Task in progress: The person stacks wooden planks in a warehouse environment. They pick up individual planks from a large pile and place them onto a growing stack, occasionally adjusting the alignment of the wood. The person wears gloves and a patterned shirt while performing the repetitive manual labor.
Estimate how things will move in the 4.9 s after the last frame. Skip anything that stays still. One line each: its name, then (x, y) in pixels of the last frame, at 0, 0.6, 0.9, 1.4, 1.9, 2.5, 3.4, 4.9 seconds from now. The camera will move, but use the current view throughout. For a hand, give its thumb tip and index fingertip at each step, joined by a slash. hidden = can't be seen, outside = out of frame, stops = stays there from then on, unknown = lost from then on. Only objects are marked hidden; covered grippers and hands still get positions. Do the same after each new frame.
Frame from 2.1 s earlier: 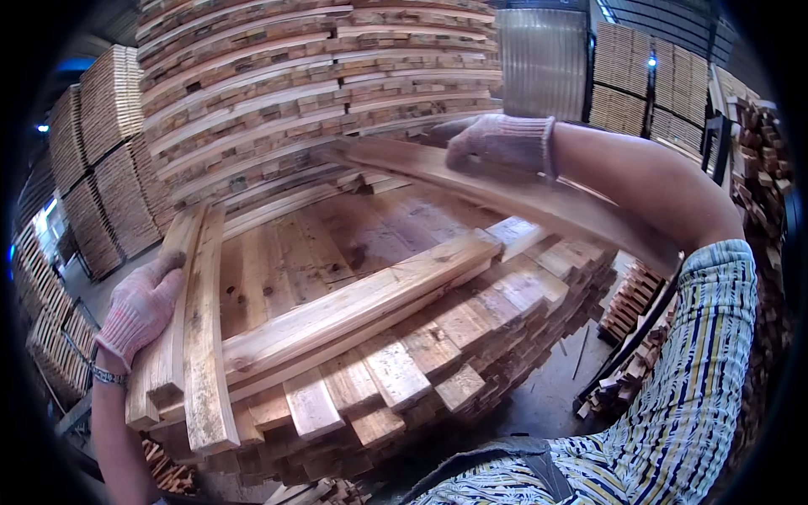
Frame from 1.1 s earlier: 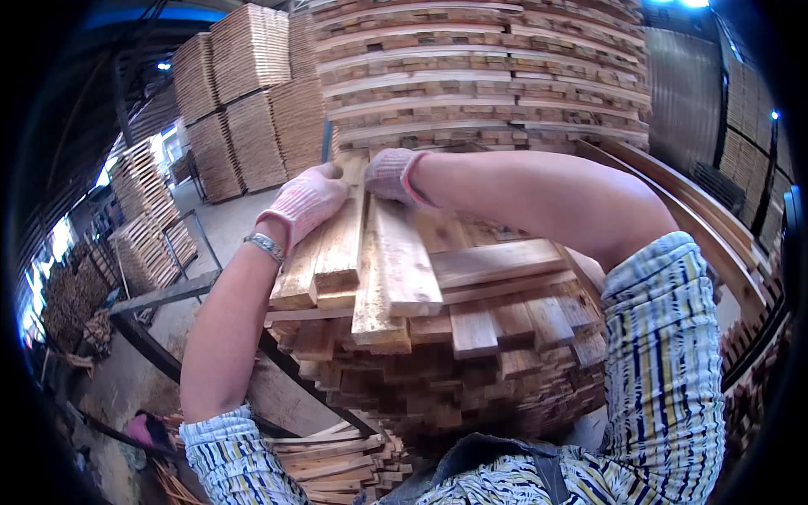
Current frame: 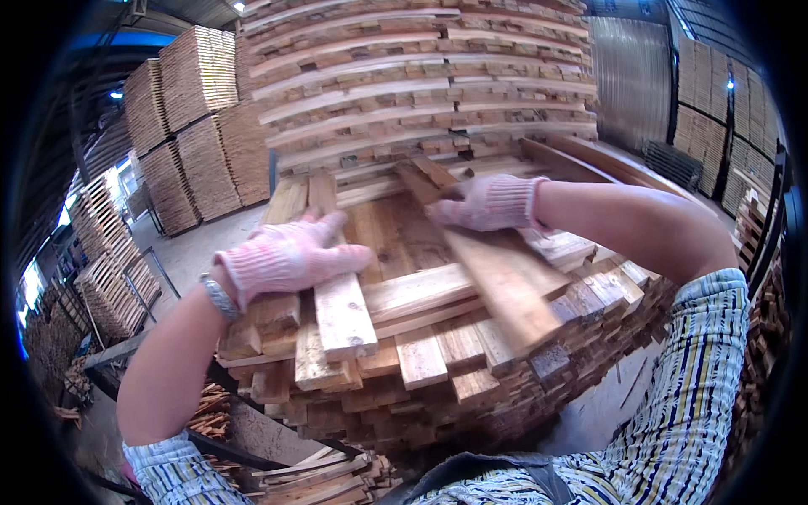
pale speckled wooden plank: (338, 278) (313, 290) (270, 267) stops
tan wooden plank: (492, 268) (470, 290) (369, 302) hidden hidden hidden hidden hidden
light brown wooden plank: (511, 240) (500, 259) (390, 284) (326, 290) (316, 266) stops
long plank with dark knot: hidden hidden hidden hidden (604, 186) (445, 229) (194, 300) (225, 349)
pinkish wooden plank: hidden hidden hidden hidden hidden hidden (614, 173) (367, 276)
thick yellowish wooden plank: hidden hidden hidden hidden hidden hidden (607, 155) (305, 264)
left hand: (362, 255)/(325, 216) (312, 227)/(299, 211) (260, 251)/(269, 268) (263, 245)/(278, 260) (257, 240)/(242, 226) (451, 94)/(443, 112) (206, 265)/(213, 240) (237, 234)/(260, 251)
right hand: (438, 212)/(454, 200) (423, 224)/(430, 215) (373, 240)/(364, 223) (359, 272)/(349, 261) (581, 186)/(578, 160) (471, 122)/(470, 110) (613, 187)/(603, 162) (328, 175)/(330, 195)

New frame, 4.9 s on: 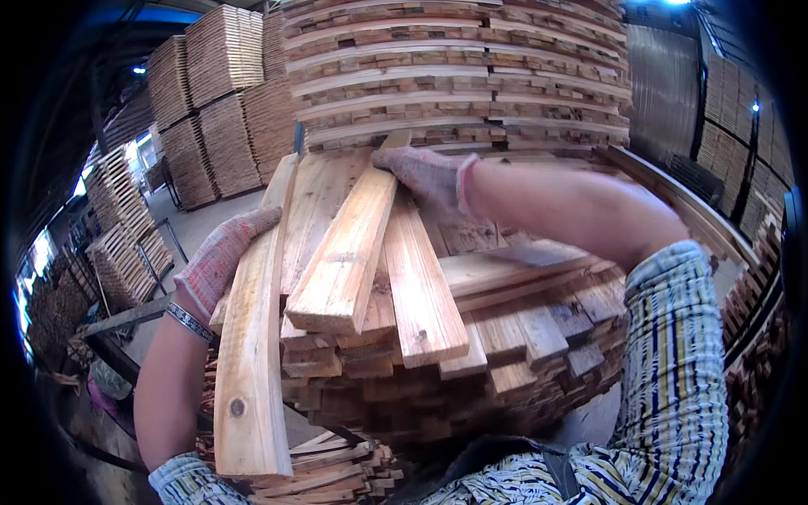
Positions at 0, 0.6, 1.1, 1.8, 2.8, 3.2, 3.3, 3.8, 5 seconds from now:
long plank with dark knot: (254, 322) (251, 307) (256, 232) (241, 265) (237, 296) (235, 295) (245, 282) (225, 287) hidden
thick yellowish wooden plank: (350, 242) (526, 235) (445, 245) (445, 245) (445, 245) (445, 245) (445, 245) (445, 245) hidden
whitish knotted wooden plank: hidden hidden (695, 204) (659, 171) (476, 256) (476, 268) (464, 229) (506, 203) hidden
left hand: (278, 211)/(298, 230) (272, 211)/(291, 225) (266, 207)/(284, 220) (262, 213)/(280, 219) (266, 212)/(279, 225) (266, 214)/(282, 222) (272, 210)/(289, 219) (264, 211)/(280, 220) outside
right hand: (369, 163)/(368, 181) (452, 188)/(450, 187) (511, 141)/(517, 132) (656, 187)/(639, 150) (474, 191)/(455, 172) (459, 199)/(447, 185) (434, 178)/(439, 173) (489, 282)/(485, 199) (516, 500)/(506, 493)

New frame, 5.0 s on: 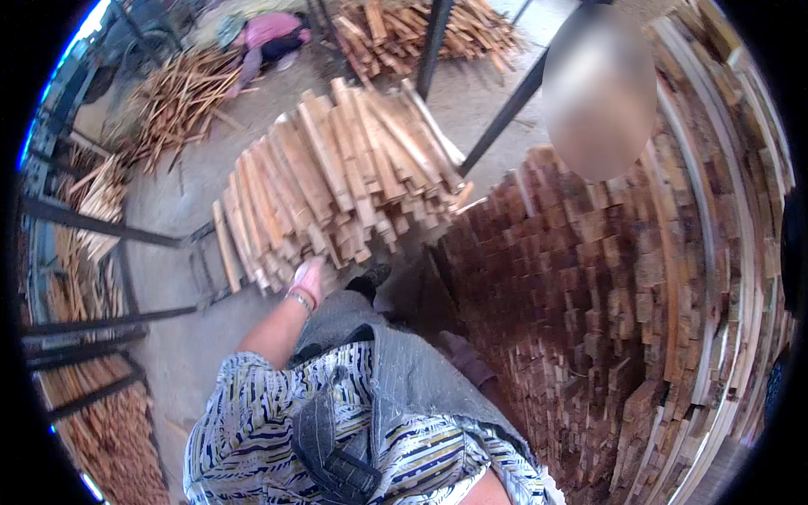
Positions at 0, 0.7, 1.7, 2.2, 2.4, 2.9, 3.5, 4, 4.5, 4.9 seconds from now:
bundle of wooden planks: hidden (352, 152) (366, 155) (348, 148) (356, 153) (344, 166) (367, 202) (366, 183) (359, 179) (372, 209)
left hand: (325, 258)/(330, 261) (305, 222)/(317, 231) (351, 165)/(349, 171) (322, 147)/(327, 161) (328, 148)/(332, 163) (317, 194)/(323, 202) (343, 225)/(341, 230) (362, 208)/(367, 217) (338, 159)/(362, 172) (343, 190)/(363, 198)
right hand: (435, 343)/(440, 333) (413, 286)/(395, 293) (396, 193)/(403, 208) (372, 176)/(368, 192) (373, 169)/(374, 181) (360, 191)/(363, 196) (395, 228)/(386, 249) (383, 179)/(381, 198) (380, 146)/(377, 170) (367, 175)/(369, 195)

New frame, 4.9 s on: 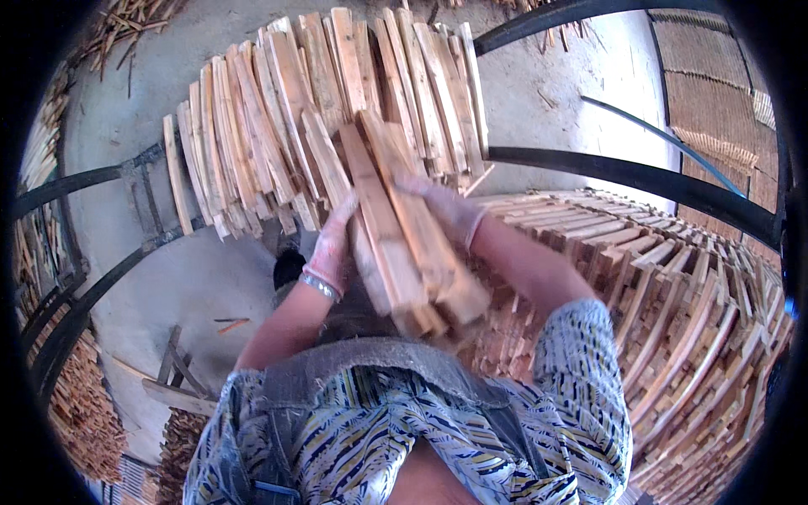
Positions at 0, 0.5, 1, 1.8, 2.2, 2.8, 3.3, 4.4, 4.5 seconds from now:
bundle of wooden planks: (394, 227) (413, 228) (651, 421) (591, 503) outside (586, 493) (586, 493) hidden hidden
short pale wooden plank: hidden hidden hidden (620, 486) (652, 469) (688, 407) (697, 371) hidden hidden
narrow pinkish wooden plank: hidden hidden hidden hidden (619, 482) (666, 423) (666, 423) (683, 402) (684, 401)
long pinkish speckled plank: hidden hidden hidden hidden outside (642, 464) (642, 464) (658, 444) (660, 443)
left hand: (359, 196)/(377, 197) (383, 275)/(390, 257) (512, 450)/(538, 377) (629, 496)/(622, 492) (653, 488)/(657, 471) (676, 431)/(692, 405) (691, 389)/(708, 367) (683, 401)/(700, 382) (683, 399)/(699, 381)
right hand: (400, 181)/(386, 192) (438, 295)/(465, 237) outside/(603, 497) (619, 504)/(624, 492) outside/(622, 493) (616, 495)/(617, 491) outside (620, 471)/(631, 463) (616, 473)/(627, 466)

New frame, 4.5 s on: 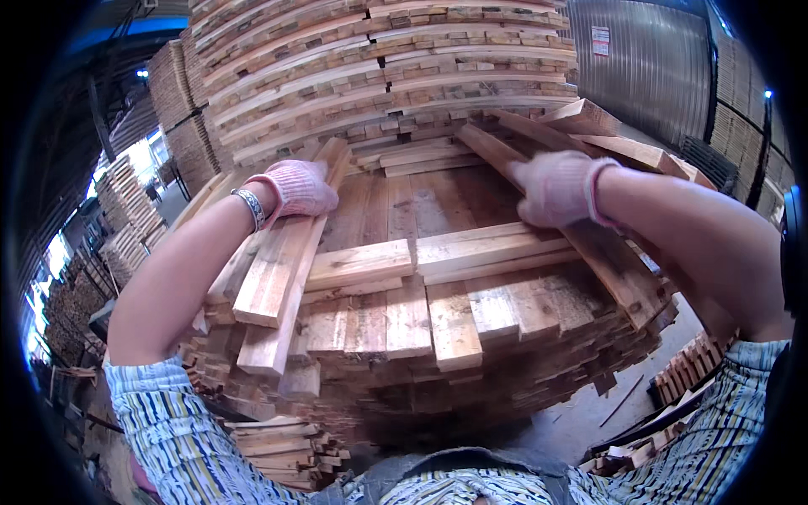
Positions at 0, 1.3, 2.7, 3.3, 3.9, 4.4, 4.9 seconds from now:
narrow pinkish wooden plank: (283, 246) (299, 250) (282, 266) stops
long pinkish speckled plank: (290, 293) (265, 355) stops
brown wooden plank: (568, 221) (431, 236) (323, 240) stops
red-streaked wooden plank: hidden hidden (608, 104) (515, 212) (504, 183) (361, 268) (361, 268)
pale wavy-grained plank: hidden hidden hidden hidden (497, 196) (497, 196) (412, 254)
left hand: (327, 201)/(310, 180) (311, 196)/(309, 187) (306, 200)/(304, 195) stops
right hand: (528, 201)/(521, 167) (362, 193)/(378, 186) (551, 77)/(538, 54) (456, 142)/(457, 169) (438, 155)/(430, 119) (403, 152)/(408, 143) (390, 197)/(386, 191)

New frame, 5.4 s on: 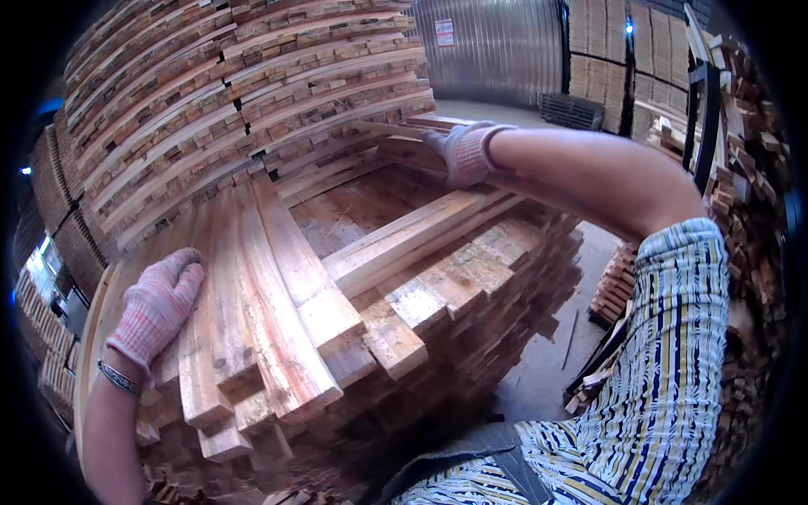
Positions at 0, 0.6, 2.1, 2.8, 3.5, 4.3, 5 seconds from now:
pair of wooden planks: (518, 183) (460, 150) (461, 168) (352, 256) stops
pair of short wooden planks: hidden hidden hidden (506, 150) (456, 212) (382, 250) (397, 219)
left hand: (196, 269)/(195, 260) (200, 268)/(195, 261) (197, 274)/(194, 262) (194, 275)/(193, 260) (194, 274)/(192, 261) (199, 266)/(198, 256) (201, 250)/(188, 233)
right hand: (456, 187)/(434, 134) (357, 103)/(356, 63) (453, 181)/(414, 143) (387, 96)/(398, 86) (394, 172)/(397, 173) (307, 205)/(314, 189) (335, 148)/(340, 136)

